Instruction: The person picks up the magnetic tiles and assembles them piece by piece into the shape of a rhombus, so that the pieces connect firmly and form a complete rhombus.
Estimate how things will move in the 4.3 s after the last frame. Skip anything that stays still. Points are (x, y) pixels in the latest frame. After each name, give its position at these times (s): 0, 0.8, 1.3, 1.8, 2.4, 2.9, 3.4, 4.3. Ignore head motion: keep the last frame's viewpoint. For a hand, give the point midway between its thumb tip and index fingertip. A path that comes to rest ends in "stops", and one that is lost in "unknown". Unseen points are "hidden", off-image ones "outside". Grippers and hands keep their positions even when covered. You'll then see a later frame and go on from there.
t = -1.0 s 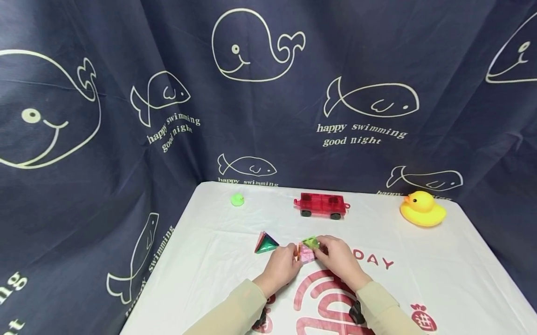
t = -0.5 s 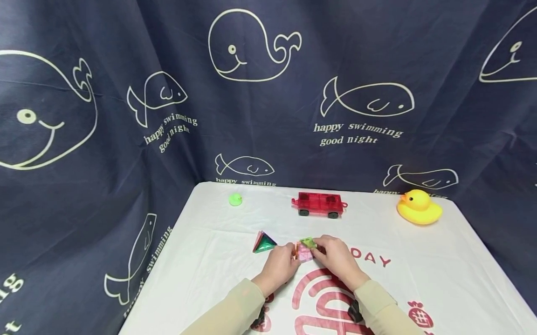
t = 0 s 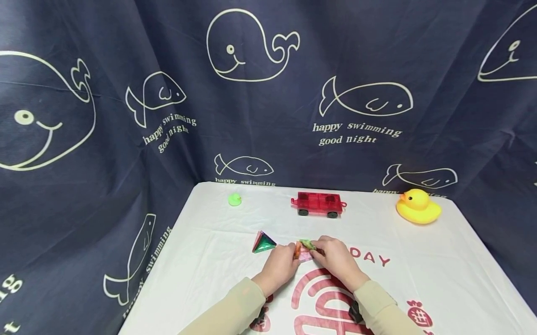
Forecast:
orange, lime and pink magnetic tile pyramid: (304, 249) (304, 250) (304, 250) (306, 249) (306, 251) (306, 250) (308, 250) (319, 251)
left hand: (302, 259) (303, 259) (301, 261) (301, 258) (269, 221) (265, 230) (265, 237) (268, 247)
right hand: (315, 249) (315, 251) (315, 252) (318, 253) (320, 241) (311, 241) (317, 245) (328, 253)

